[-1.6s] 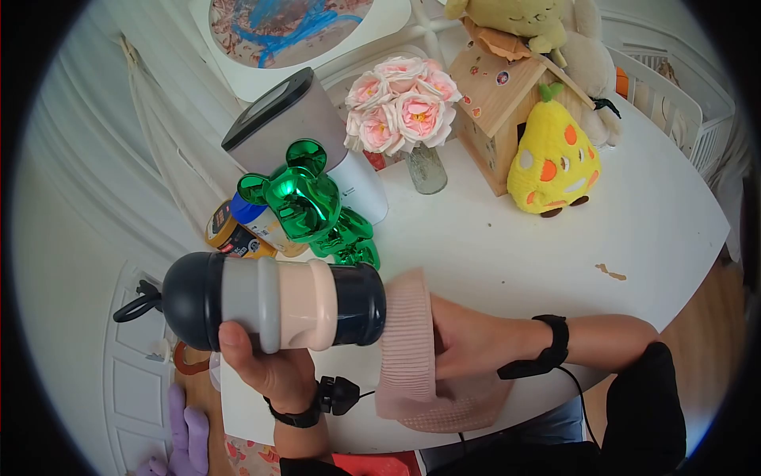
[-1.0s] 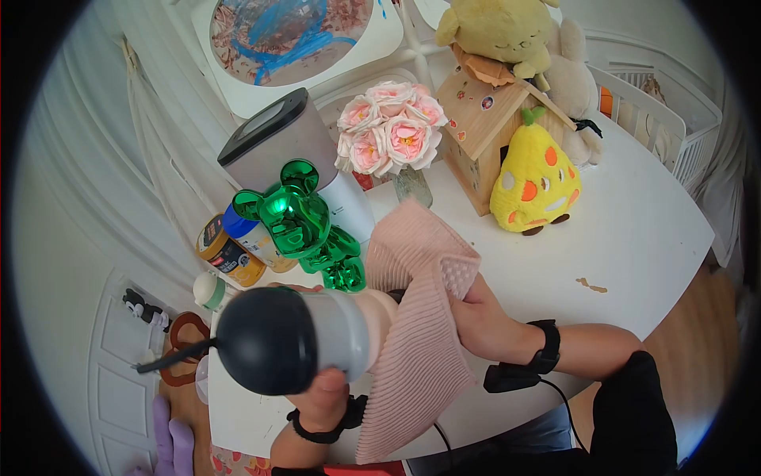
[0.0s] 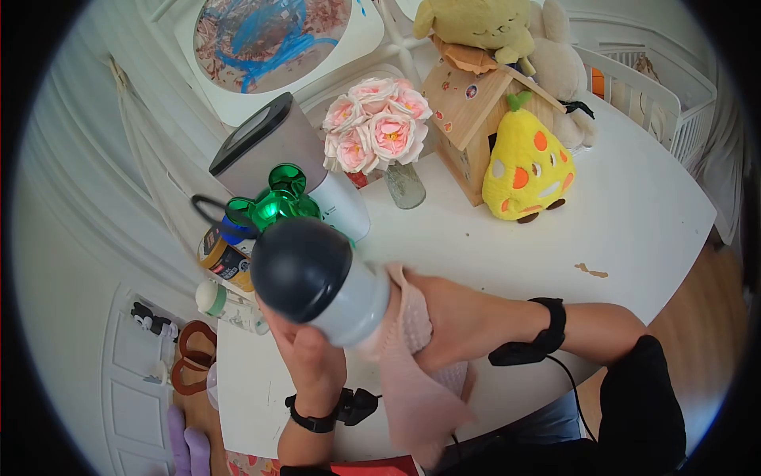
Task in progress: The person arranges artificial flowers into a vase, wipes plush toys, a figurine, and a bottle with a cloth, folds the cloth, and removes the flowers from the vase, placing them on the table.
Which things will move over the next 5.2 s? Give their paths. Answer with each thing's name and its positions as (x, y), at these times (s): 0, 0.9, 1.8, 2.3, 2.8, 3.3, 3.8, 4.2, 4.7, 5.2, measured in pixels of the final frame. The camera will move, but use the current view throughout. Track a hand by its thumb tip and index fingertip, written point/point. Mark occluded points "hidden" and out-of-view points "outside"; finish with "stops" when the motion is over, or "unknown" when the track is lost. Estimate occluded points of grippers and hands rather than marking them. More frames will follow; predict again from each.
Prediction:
stacked bottle with black domed lid: (340, 297) (334, 317) (434, 291) (417, 323) (430, 301) (394, 312) (399, 280) (395, 320) (387, 314) (389, 297)
pink textured cloth: (416, 375) (424, 391) (403, 332) (426, 308) (403, 338) (399, 348) (401, 324) (409, 347) (407, 346) (400, 342)
left hand: (324, 364)/(303, 261) (315, 343)/(321, 258) (452, 346)/(441, 292) (446, 358)/(430, 279) (423, 357)/(434, 308) (400, 348)/(381, 298) (411, 338)/(412, 290) (413, 354)/(410, 293) (407, 369)/(409, 290) (404, 377)/(404, 301)
right hand: (400, 385)/(377, 311) (392, 368)/(376, 333) (405, 323)/(391, 299) (417, 316)/(405, 290) (403, 334)/(395, 301) (395, 338)/(382, 305) (399, 292)/(380, 286) (396, 342)/(379, 299) (398, 342)/(379, 300) (393, 320)/(382, 299)

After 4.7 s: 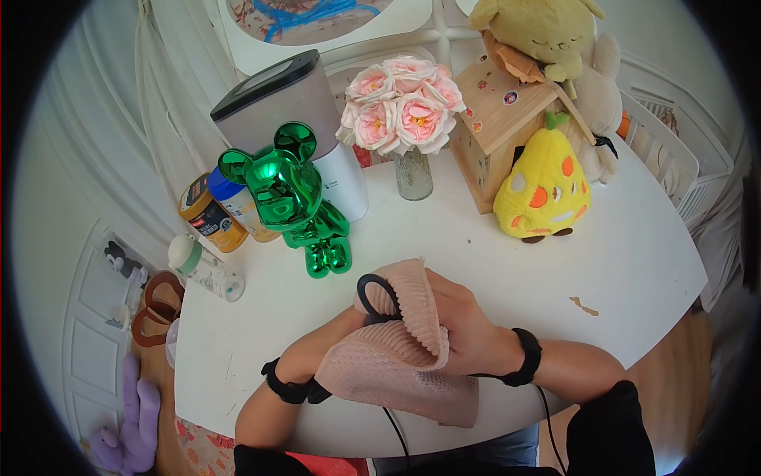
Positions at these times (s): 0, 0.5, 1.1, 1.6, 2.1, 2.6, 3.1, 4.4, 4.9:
stacked bottle with black domed lid: (384, 317) (389, 298) (382, 296) (377, 294) (374, 289) (353, 306) (325, 308) (318, 315) (371, 316)
pink textured cloth: (402, 357) (397, 353) (425, 311) (404, 340) (400, 334) (397, 339) (389, 352) (418, 346) (429, 340)
left hand: (395, 379)/(409, 292) (388, 386)/(400, 302) (397, 376)/(402, 292) (397, 338)/(375, 266) (395, 302)/(375, 249) (377, 322)/(347, 255) (253, 299)/(267, 237) (228, 336)/(277, 227) (402, 353)/(346, 257)
right hand: (392, 350)/(381, 301) (394, 326)/(386, 301) (499, 229)/(464, 206) (382, 318)/(373, 267) (407, 283)/(386, 262) (377, 365)/(381, 258) (379, 379)/(365, 280) (405, 335)/(372, 287) (394, 350)/(378, 307)

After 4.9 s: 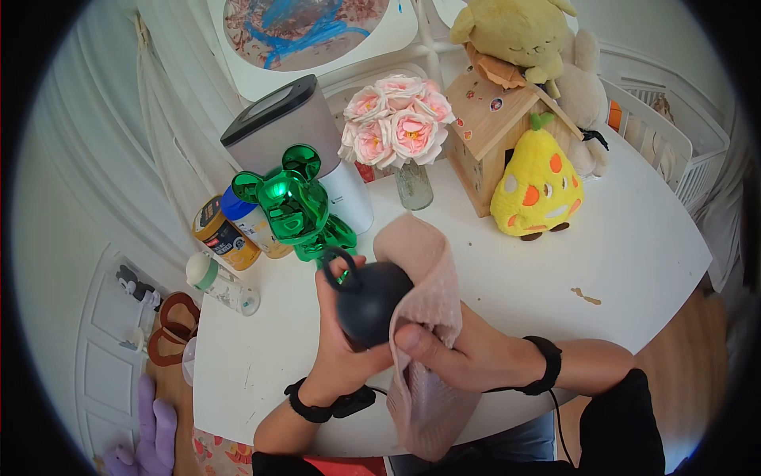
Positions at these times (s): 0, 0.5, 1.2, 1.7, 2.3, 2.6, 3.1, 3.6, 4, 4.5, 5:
stacked bottle with black domed lid: (376, 309) (394, 352) (321, 311) (230, 277) (233, 270) (255, 267) (264, 267) stops
pink textured cloth: (428, 327) (445, 357) (394, 364) (411, 372) (426, 389) stops
left hand: (406, 342)/(352, 260) (424, 404)/(398, 301) (258, 324)/(292, 253) (209, 262)/(185, 242) (233, 233)/(204, 227) (258, 241)/(225, 235) (251, 251)/(238, 236) (251, 250)/(232, 232) stops
right hand: (397, 336)/(382, 301) (434, 314)/(372, 269) (406, 365)/(361, 299) (388, 345)/(376, 340) (396, 363)/(395, 360) stops

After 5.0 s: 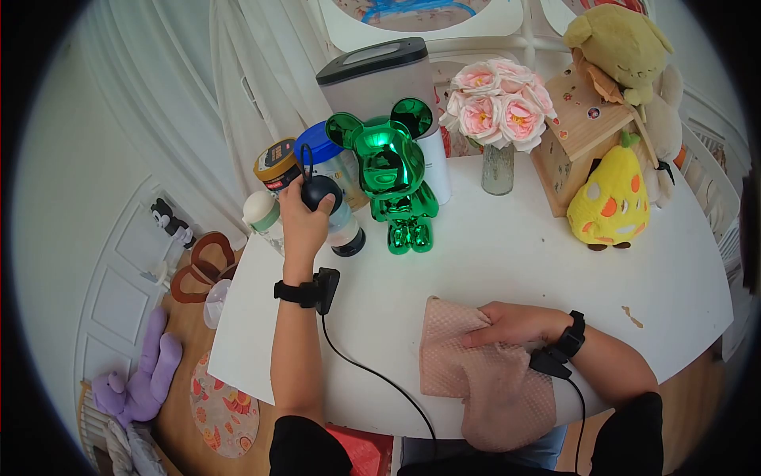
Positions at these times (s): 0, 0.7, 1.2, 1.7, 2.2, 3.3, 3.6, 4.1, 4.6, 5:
pink textured cloth: (485, 375) (487, 375) (489, 377) (492, 361) (529, 300) (598, 352) (562, 353) (569, 336) (509, 382) (517, 399)
left hand: (331, 198)/(306, 176) (265, 195)/(226, 180) (268, 203)/(247, 184) (366, 230)/(364, 193) (496, 287)/(496, 267) (522, 389)/(533, 347) (503, 389)/(476, 379) (416, 389)/(421, 382) (411, 465)/(414, 458) (413, 400)/(413, 395)
right hand: (463, 344)/(453, 338) (464, 344)/(453, 338) (464, 344)/(453, 338) (487, 286)/(462, 296) (526, 239)/(495, 234) (637, 336)/(616, 332) (644, 281)/(626, 270) (671, 331)/(665, 325) (594, 428)/(589, 423) (599, 382)/(598, 376)

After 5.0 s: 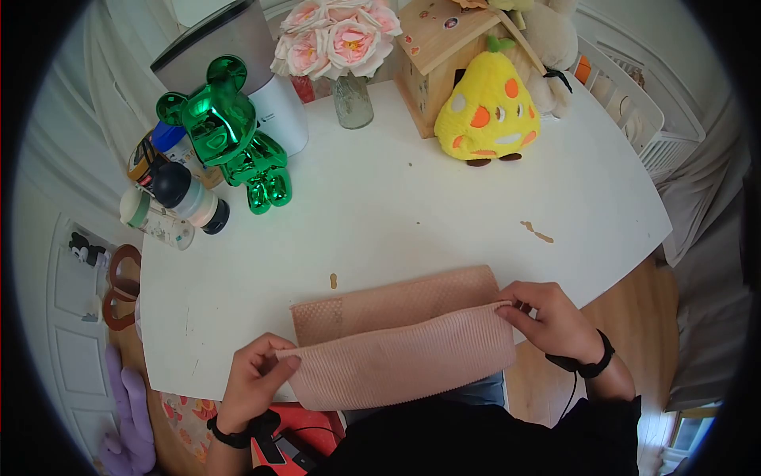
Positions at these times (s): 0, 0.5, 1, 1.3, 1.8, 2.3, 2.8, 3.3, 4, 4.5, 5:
pink textured cloth: (402, 345) (404, 329) (409, 337) (373, 241) (323, 142) (341, 144) (305, 248) (352, 176) (341, 157) (327, 142) (338, 176)
left hand: (297, 363)/(295, 358) (296, 306)/(297, 303) (303, 324)/(296, 316) (246, 262)/(235, 237) (170, 175)/(180, 136) (211, 165)/(205, 131) (253, 222)/(250, 149) (221, 140)/(303, 128) (254, 141)/(281, 136) (247, 149)/(243, 127) (272, 144)/(266, 113)
right hand: (502, 313)/(500, 306) (492, 271)/(491, 268) (490, 278)/(486, 269) (498, 193)/(498, 173) (460, 55)/(460, 48) (454, 68)/(453, 64) (391, 202)/(359, 145) (388, 101)/(365, 95) (399, 97)/(414, 58) (401, 96)/(399, 52) (407, 69)/(404, 59)

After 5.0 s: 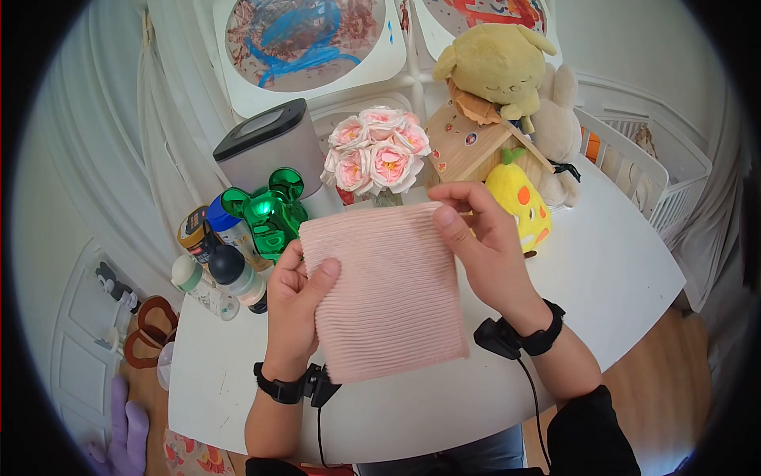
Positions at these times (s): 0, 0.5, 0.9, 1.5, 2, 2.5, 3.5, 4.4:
pink textured cloth: (385, 292) (358, 280) (350, 272) (365, 301) (355, 299) (386, 333) (400, 312) (215, 368)
left hand: (337, 264)/(329, 235) (313, 247)/(321, 234) (311, 249)/(318, 234) (348, 275)/(355, 266) (345, 263)/(357, 266) (365, 321)/(368, 271) (376, 310)/(372, 288) (187, 364)/(195, 355)
right hand: (435, 216)/(433, 199) (392, 262)/(408, 213) (375, 298)/(361, 259) (392, 285)/(373, 255) (369, 330)/(355, 279) (399, 297)/(386, 223) (412, 268)/(405, 238) (372, 341)/(369, 342)

